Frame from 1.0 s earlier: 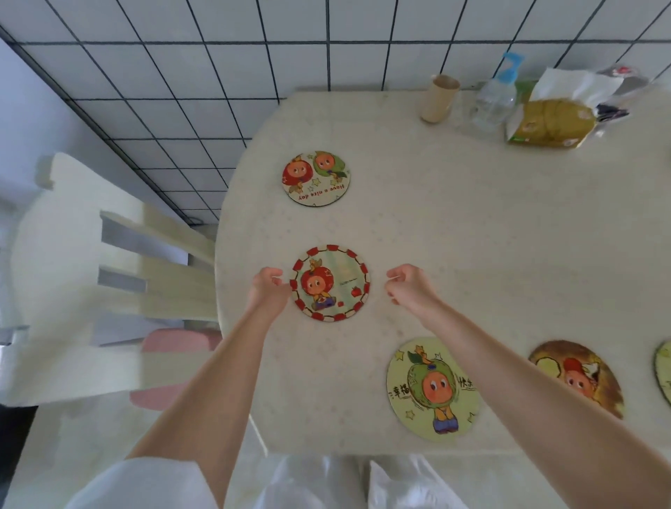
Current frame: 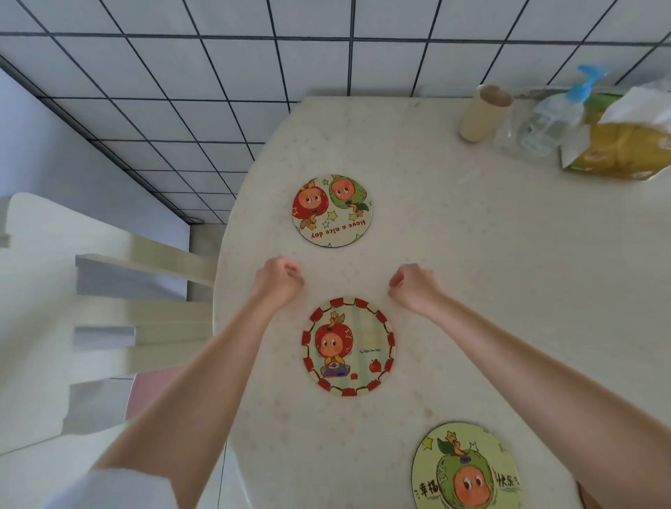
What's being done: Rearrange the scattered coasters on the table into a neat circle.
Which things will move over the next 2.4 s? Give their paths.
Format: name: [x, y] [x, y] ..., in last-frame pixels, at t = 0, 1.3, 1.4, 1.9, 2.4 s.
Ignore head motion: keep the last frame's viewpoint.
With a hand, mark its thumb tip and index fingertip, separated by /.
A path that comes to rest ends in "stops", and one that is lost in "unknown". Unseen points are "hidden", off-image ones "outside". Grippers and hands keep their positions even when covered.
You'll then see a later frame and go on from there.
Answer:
round "Have a nice day" coaster with two cartoon characters: [332, 211] [331, 196] [337, 196] [337, 219] [335, 213]
left hand: [298, 276]/[300, 271] [330, 168]/[319, 163] [327, 165]/[319, 168] [317, 210]/[319, 201] [303, 201]/[303, 200]
right hand: [397, 289]/[392, 288] [373, 198]/[374, 190] [382, 178]/[378, 170] [334, 168]/[327, 160] [365, 200]/[366, 190]

